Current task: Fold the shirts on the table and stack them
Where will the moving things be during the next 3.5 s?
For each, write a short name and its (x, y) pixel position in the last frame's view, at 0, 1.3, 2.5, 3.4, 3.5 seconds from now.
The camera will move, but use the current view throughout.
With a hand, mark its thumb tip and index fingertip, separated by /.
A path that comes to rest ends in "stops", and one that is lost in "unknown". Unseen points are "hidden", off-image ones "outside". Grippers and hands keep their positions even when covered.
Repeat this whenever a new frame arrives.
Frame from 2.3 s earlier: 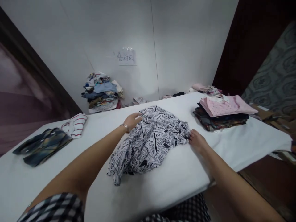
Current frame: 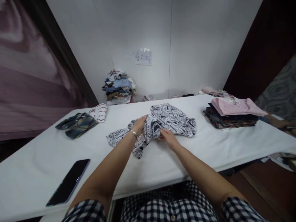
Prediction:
black-and-white newspaper-print shirt: (155, 126) (160, 133) (156, 132) (153, 138) (153, 137)
right hand: (159, 130)/(160, 134) (178, 141)/(175, 141) (166, 140)/(163, 135) (184, 126)/(181, 122) (185, 125)/(181, 123)

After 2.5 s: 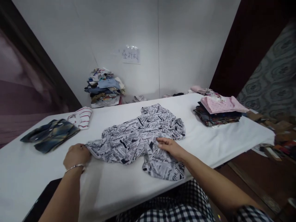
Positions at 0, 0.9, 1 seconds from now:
left hand: (84, 146)/(85, 148) (126, 123)/(125, 122) (126, 124)/(126, 124)
right hand: (158, 146)/(156, 140) (176, 127)/(173, 123) (177, 126)/(173, 124)

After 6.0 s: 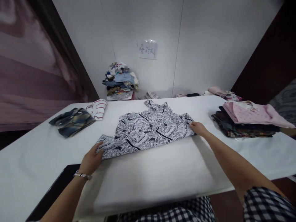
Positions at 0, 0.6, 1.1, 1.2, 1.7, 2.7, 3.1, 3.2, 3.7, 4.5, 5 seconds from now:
black-and-white newspaper-print shirt: (148, 129) (152, 135) (152, 134) (152, 134) (151, 133) (151, 134) (152, 134) (153, 135) (157, 140) (157, 143) (155, 139)
left hand: (103, 149)/(103, 143) (117, 145)/(115, 141) (128, 146)/(128, 147) (128, 145)/(127, 145) (126, 137)/(128, 137) (126, 161)/(127, 148) (109, 164)/(120, 156) (109, 161)/(120, 154) (115, 169)/(126, 161) (134, 155)/(134, 143) (135, 155)/(135, 143)
right hand: (190, 125)/(191, 129) (191, 130)/(192, 133) (165, 134)/(161, 131) (162, 135)/(158, 134) (160, 134)/(157, 134) (195, 140)/(193, 132) (206, 146)/(199, 142) (207, 143)/(199, 141) (218, 148)/(210, 146) (162, 111)/(163, 111) (148, 121)/(147, 122)

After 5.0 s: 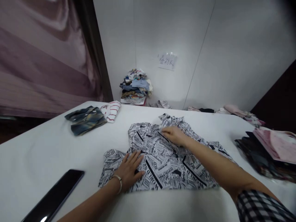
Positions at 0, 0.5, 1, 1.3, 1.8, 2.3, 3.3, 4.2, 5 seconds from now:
black-and-white newspaper-print shirt: (169, 157) (174, 158) (173, 160) (170, 159) (169, 154) (175, 157) (177, 162) (171, 156) (175, 167)
left hand: (144, 171)/(144, 155) (147, 172)/(149, 157) (148, 160)/(148, 162) (134, 158)/(136, 156) unknown
right hand: (164, 134)/(161, 134) (167, 188)/(159, 183) (175, 190)/(168, 176) (195, 182)/(187, 169) (209, 181)/(203, 173) (209, 177)/(203, 173) (217, 178)/(210, 174) (231, 184)/(219, 175) (197, 178)/(191, 166)

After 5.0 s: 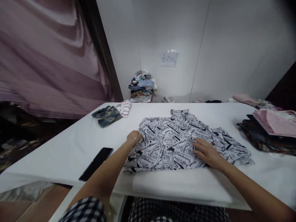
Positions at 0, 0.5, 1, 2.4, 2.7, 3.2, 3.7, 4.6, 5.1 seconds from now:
black-and-white newspaper-print shirt: (178, 145) (180, 145) (180, 145) (173, 150) (172, 147) (173, 147) (172, 146) (175, 142) (172, 141)
left hand: (142, 135)/(140, 136) (147, 129)/(145, 131) (131, 127)/(128, 127) (151, 131)/(148, 126) (151, 131)/(148, 126) (152, 130)/(148, 126) (153, 130)/(149, 125) (152, 120)/(152, 115) (147, 126)/(149, 126)
right hand: (196, 151)/(192, 144) (191, 155)/(187, 144) unknown

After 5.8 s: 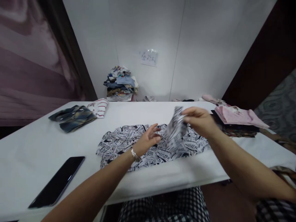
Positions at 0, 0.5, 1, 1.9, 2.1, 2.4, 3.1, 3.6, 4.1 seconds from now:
black-and-white newspaper-print shirt: (155, 147) (155, 146) (162, 141) (161, 143) (161, 146) stops
left hand: (160, 137)/(159, 125) (158, 142)/(156, 134) (154, 145)/(151, 136) (125, 118)/(124, 119) unknown
right hand: (184, 120)/(183, 114) (187, 138)/(178, 129) (190, 137)/(187, 138) (183, 125)/(183, 127) (179, 125)/(179, 126) (180, 126)/(180, 127) (157, 149)/(154, 140) (152, 136)/(153, 139) (154, 135)/(155, 138)

